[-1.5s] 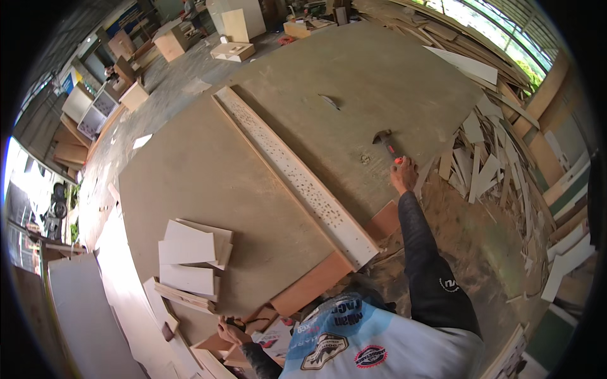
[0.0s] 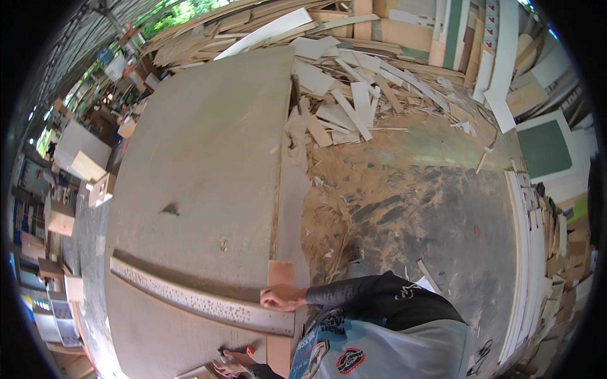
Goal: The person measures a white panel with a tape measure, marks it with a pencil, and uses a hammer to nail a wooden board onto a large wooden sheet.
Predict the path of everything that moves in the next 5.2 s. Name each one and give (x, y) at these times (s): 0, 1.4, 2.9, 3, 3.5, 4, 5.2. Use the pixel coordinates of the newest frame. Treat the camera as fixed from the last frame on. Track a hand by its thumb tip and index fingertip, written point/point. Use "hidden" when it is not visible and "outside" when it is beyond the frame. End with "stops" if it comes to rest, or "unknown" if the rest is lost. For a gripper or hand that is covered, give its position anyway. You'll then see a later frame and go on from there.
white rectangular panel: hidden (498, 106) (498, 106) (498, 106) (498, 106) (498, 106) (510, 80)
left hand: (221, 354)/(213, 359) (375, 130)/(371, 129) (469, 88)/(466, 90) (476, 82)/(475, 83) (482, 85)/(481, 86) (483, 92)/(479, 91) (521, 86)/(519, 86)
right hand: (268, 305)/(268, 303) (450, 179)/(447, 182) (500, 120)/(500, 125) (499, 115)/(500, 120) (500, 105)/(501, 110) (508, 109)/(508, 114) (511, 91)/(507, 92)

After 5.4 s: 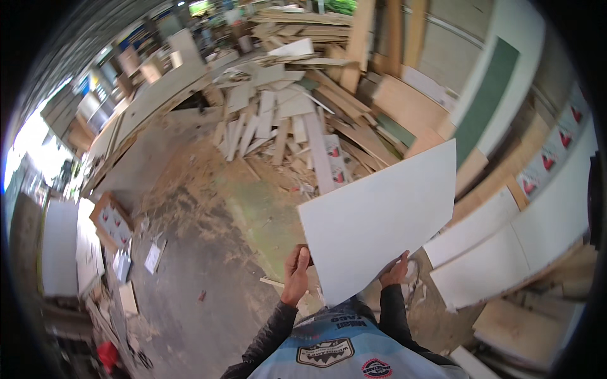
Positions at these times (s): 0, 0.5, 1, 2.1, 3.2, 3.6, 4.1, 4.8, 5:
white rectangular panel: (377, 220) (212, 163) (156, 180) (126, 154) (124, 130) (128, 147) (127, 146) (134, 145) (133, 148)
left hand: (305, 250)/(313, 246) (153, 226)/(158, 216) (136, 250)/(137, 246) (122, 173)/(124, 174) (122, 162)/(120, 167) (114, 175)/(119, 175) (118, 168)/(120, 170) (121, 166)/(124, 165) (122, 167)/(124, 166)
right hand: (408, 250)/(398, 247) (272, 175)/(275, 169) (185, 168)/(190, 162) (140, 144)/(145, 139) (141, 124)/(145, 120) (137, 136)/(141, 133) (136, 139)/(138, 134) (141, 127)/(144, 125) (172, 112)/(175, 113)

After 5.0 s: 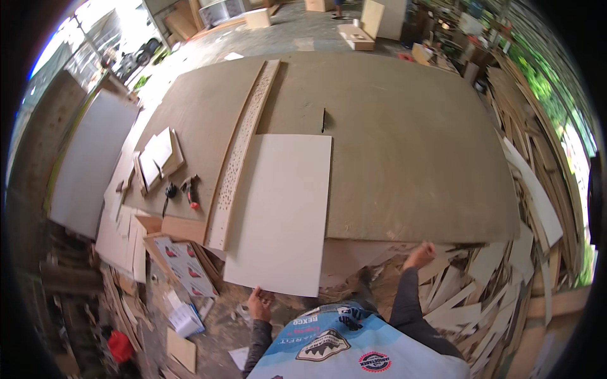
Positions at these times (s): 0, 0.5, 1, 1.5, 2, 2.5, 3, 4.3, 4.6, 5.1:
white rectangular panel: (283, 210) (278, 211) (278, 210) (278, 210) (276, 213) (282, 208) (283, 202) (287, 168) (289, 167) (291, 160)
left hand: (255, 287)/(260, 288) (271, 290)/(269, 291) (272, 298)/(268, 297) (273, 297)/(269, 296) (273, 297)/(268, 297) (276, 294)/(274, 297) (279, 285)/(277, 287) (287, 250)/(281, 227) (280, 244)/(278, 222) (278, 237)/(278, 212)
right hand: (427, 243)/(428, 243) (484, 229)/(479, 234) (489, 228)/(484, 235) (494, 227)/(489, 232) (444, 215)/(447, 212) (317, 225)/(324, 209) (319, 216)/(324, 201) (324, 248)/(324, 219) (318, 252)/(321, 225) (320, 238)/(323, 215)

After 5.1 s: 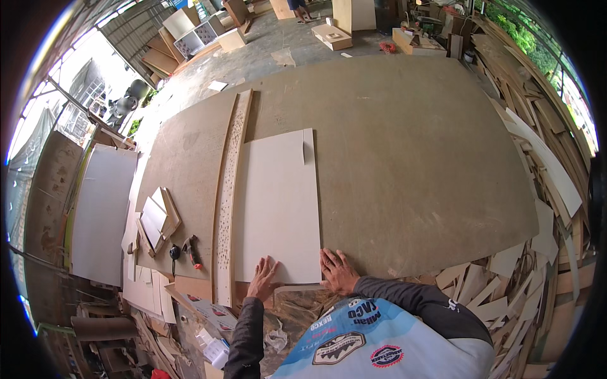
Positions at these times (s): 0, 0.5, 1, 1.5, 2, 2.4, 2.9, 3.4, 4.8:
white rectangular panel: (279, 207) (279, 186) (280, 163) (281, 145) (280, 131) (276, 128) (278, 112) (275, 110) (340, 181)
narrow white offcut strip: hidden hidden hidden hidden (307, 122) (311, 110) (317, 93) (316, 93) (500, 170)
left hand: (283, 284)/(277, 261) (280, 262)/(275, 239) (278, 231)/(274, 209) (277, 209)/(274, 188) (276, 189)/(273, 169) (276, 178)/(274, 160) (275, 156)/(275, 139) (299, 126)/(283, 119) (360, 270)/(345, 228)
right hand: (322, 282)/(322, 258) (321, 258)/(320, 234) (318, 229)/(318, 205) (317, 201)/(322, 176) (315, 178)/(324, 154) (321, 159)/(330, 141) (326, 139)/(328, 127) (323, 135)/(329, 127) (482, 224)/(492, 219)

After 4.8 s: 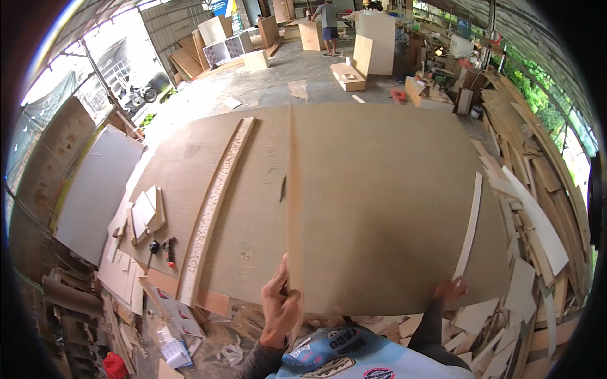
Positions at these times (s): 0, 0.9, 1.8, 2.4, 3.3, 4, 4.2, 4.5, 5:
black tape measure with yellow blade: (154, 246) (154, 246) (156, 250) (150, 253) (370, 336) outside outside (410, 341) (416, 345)
white rectangular panel: (294, 218) (396, 243) (394, 251) stops
left hand: (291, 296)/(285, 257) (366, 283)/(365, 274) (160, 255)/(153, 248) (157, 252)/(153, 256) (367, 334)/(372, 323) (370, 227)/(367, 223) (369, 237)/(363, 225) (363, 325)/(371, 292) (359, 335)/(375, 297)
right hand: (446, 278)/(457, 275) (414, 307)/(413, 307) (364, 352)/(358, 358) (332, 328)/(336, 332) (355, 342)/(379, 319) outside outside/(387, 378) (405, 336)/(403, 337) (407, 340)/(411, 337)

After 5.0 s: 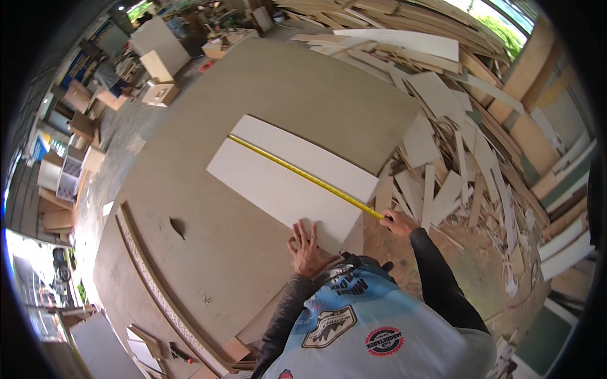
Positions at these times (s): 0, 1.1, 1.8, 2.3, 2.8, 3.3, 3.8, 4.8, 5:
black tape measure with yellow blade: (388, 220) (388, 227) (362, 235) (327, 259) (338, 286) (313, 253) (342, 235) hidden hidden
right hand: (380, 222)/(383, 215) (379, 232)/(384, 223) (354, 241)/(356, 229) (321, 266)/(322, 250) (336, 297)/(340, 273) (420, 255)/(420, 251) (457, 249)/(457, 250) (471, 253)/(467, 256) (484, 274)/(482, 274)

